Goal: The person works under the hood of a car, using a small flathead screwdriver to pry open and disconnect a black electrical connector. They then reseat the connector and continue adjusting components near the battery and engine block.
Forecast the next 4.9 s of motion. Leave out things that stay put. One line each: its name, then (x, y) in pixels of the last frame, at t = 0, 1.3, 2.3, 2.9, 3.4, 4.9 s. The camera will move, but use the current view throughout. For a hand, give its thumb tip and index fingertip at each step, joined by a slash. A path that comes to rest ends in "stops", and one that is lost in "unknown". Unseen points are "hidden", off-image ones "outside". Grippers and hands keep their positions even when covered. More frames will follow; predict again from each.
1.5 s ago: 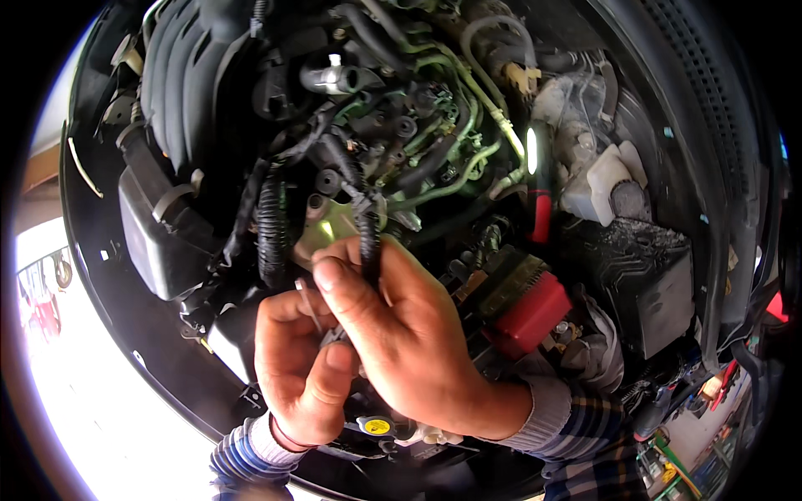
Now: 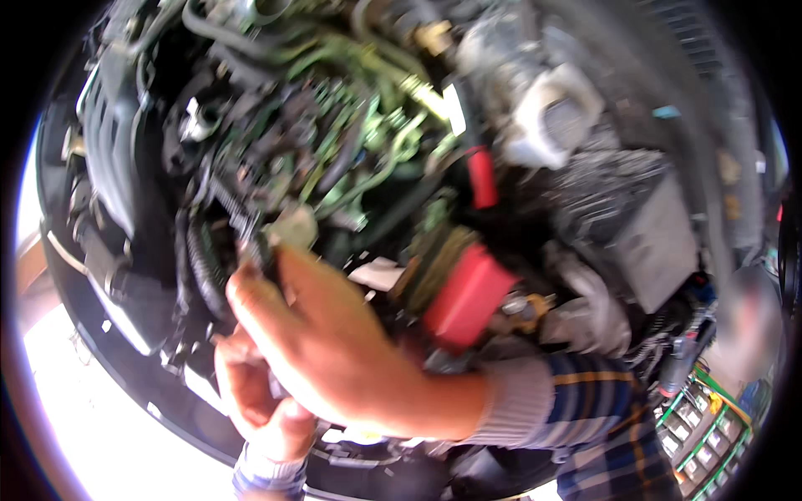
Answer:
small flathead screwdriver: hidden (201, 366) (195, 389) (209, 383) (228, 370) (256, 377)
dark electrical connector on corrugated cable: hidden (233, 381) (217, 402) (265, 394) (282, 392) (297, 410)
left hand: (302, 408)/(256, 335) (189, 381)/(241, 336) (191, 395)/(214, 366) (190, 381)/(230, 368) (217, 392)/(262, 353) (238, 382)/(297, 367)
right hand: (244, 291)/(257, 301) (321, 399)/(273, 409) (317, 418)/(269, 431) (321, 402)/(273, 410) (321, 394)/(287, 388) (327, 434)/(315, 435)

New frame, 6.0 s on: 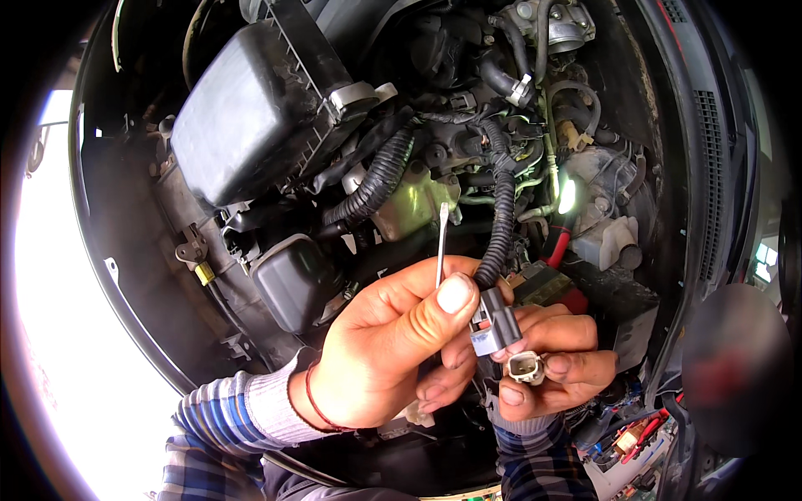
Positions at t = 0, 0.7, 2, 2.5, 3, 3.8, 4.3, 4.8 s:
small flathead screwdriver: (440, 278) (432, 279) hidden (414, 258) (446, 284) (462, 286) (469, 291) (492, 347)
dark electrical connector on corrugated cable: (494, 323) (486, 324) (354, 294) (427, 299) (481, 317) (544, 223) (517, 161) (508, 152)
small metal sensor with white socket: (526, 367) (518, 358) hidden (484, 356) (719, 299) hidden hidden hidden
left hand: (453, 270)/(504, 293) (446, 274)/(494, 290) (345, 233)/(371, 256) (422, 281)/(416, 254) (468, 294)/(474, 281) (484, 307)/(488, 288) (470, 308)/(476, 289) (479, 362)/(492, 344)
right hand: (487, 392)/(558, 359) (481, 385)/(540, 348) (444, 376)/(467, 310) (465, 374)/(494, 342) (716, 298)/(724, 297) (554, 208)/(551, 204) (506, 169)/(510, 162) (497, 163)/(514, 172)

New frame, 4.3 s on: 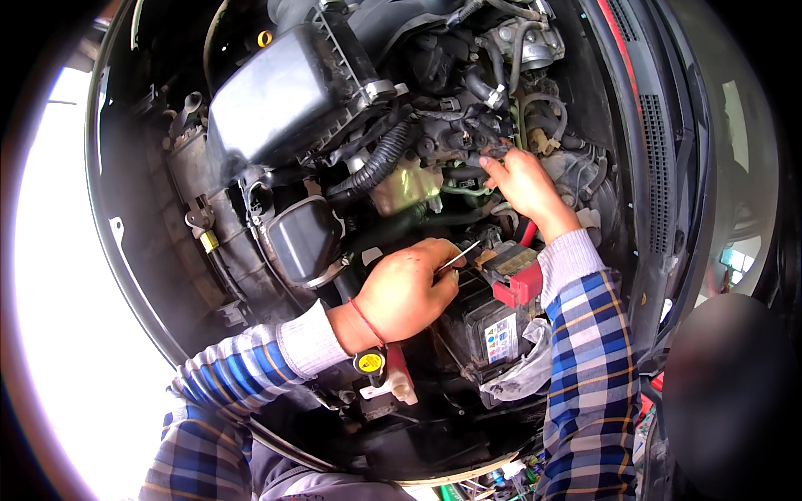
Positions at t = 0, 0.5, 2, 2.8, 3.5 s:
small flathead screwdriver: (451, 262) (473, 313) (431, 368) (424, 359) (424, 352)
dark electrical connector on corrugated cable: (493, 158) (485, 152) (506, 142) (498, 143) hidden
left hand: (452, 277)/(457, 261) (461, 327)/(473, 310) (396, 369)/(399, 357) (393, 358)/(395, 349) (389, 352)/(395, 342)
right hand: (483, 164)/(487, 160) (475, 161)/(489, 170) (492, 145)/(507, 131) (485, 157)/(501, 135) (484, 150)/(505, 161)

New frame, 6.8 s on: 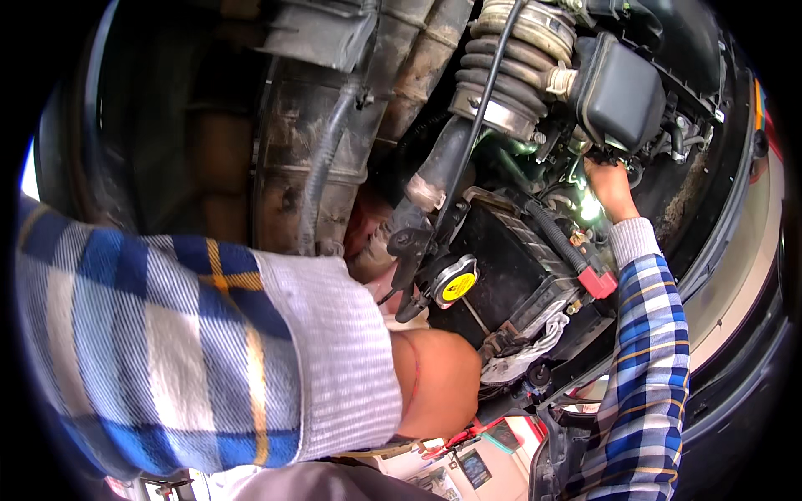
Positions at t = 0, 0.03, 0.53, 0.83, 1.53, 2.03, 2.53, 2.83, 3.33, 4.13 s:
small flathead screwdriver: (476, 321) (479, 323) (482, 319) (481, 324) (483, 318) (484, 328) (478, 311) (497, 325) (537, 353) (653, 189)
left hand: (416, 410)/(420, 400) (418, 417)/(424, 406) (443, 414)/(448, 403) (431, 398)/(437, 395) (445, 406)/(448, 399) (455, 431)/(461, 423) (452, 405)/(452, 396) (452, 387)/(456, 374) (531, 343)/(536, 319) (651, 212)/(629, 207)
right hand: (583, 162)/(583, 163) (584, 164)/(584, 165) (581, 160)/(581, 163) (585, 162)/(583, 169) (587, 172)/(590, 171) (583, 164)/(585, 170) (583, 165)/(587, 169) (584, 164)/(583, 173) (644, 211)/(642, 195) (646, 230)/(631, 215)

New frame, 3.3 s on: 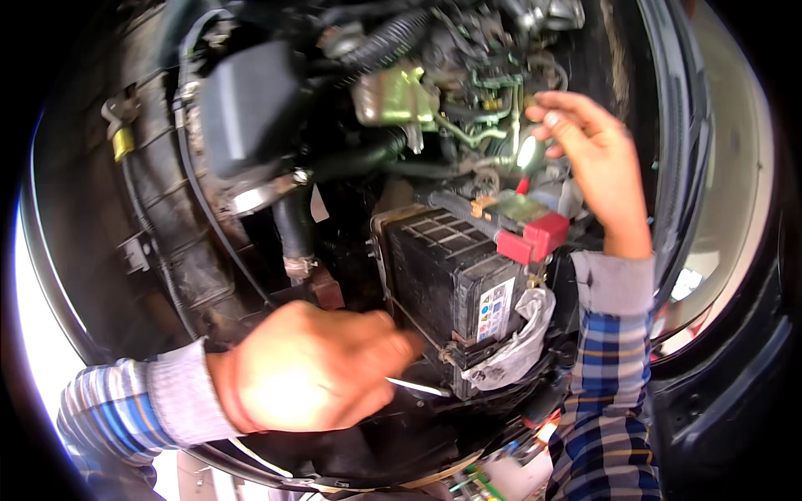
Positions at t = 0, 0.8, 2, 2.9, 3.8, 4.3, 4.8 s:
small flathead screwdriver: (407, 385) (531, 85) (481, 147) (470, 141) (478, 136) (478, 135) (476, 154)
left hand: (386, 380)/(402, 349) (555, 110)/(532, 123) (413, 146)/(417, 142) (411, 154)/(421, 147) (424, 155)/(429, 151) (423, 158)/(421, 154) (441, 183)/(453, 162)
right hand: (552, 114)/(540, 96) (572, 133)/(546, 128) (488, 160)/(477, 150) (480, 153)/(471, 139) (495, 138)/(481, 139) (496, 133)/(477, 141) (489, 150)/(475, 160)

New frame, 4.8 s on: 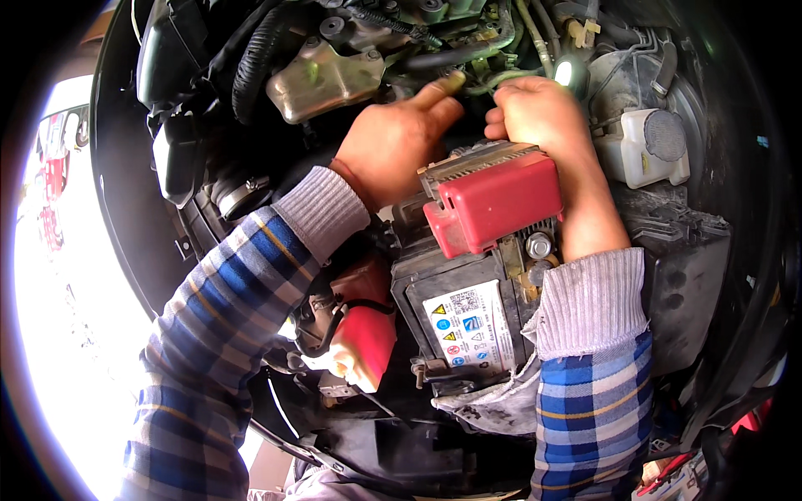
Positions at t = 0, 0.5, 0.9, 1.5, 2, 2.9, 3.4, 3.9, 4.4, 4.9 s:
small flathead screwdriver: (485, 106) (479, 134) (435, 130) (424, 71) hidden hidden hidden (437, 77) (440, 84) hidden
left hand: (445, 152)/(453, 123) (482, 107)/(491, 121) (421, 149)/(404, 147) (404, 95)/(411, 78) (572, 82)/(562, 56) (525, 65)/(526, 46) (523, 60)/(525, 49) (429, 82)/(428, 73) (426, 86)/(417, 74) (413, 92)/(398, 81)
right hand: (504, 95)/(491, 113) (497, 81)/(483, 106) (525, 75)/(514, 89) (480, 255)/(520, 181) (331, 326)/(348, 299) (330, 324)/(341, 302) (335, 332)/(344, 307) (329, 331)/(341, 315) (322, 331)/(335, 312) (320, 340)/(329, 320)

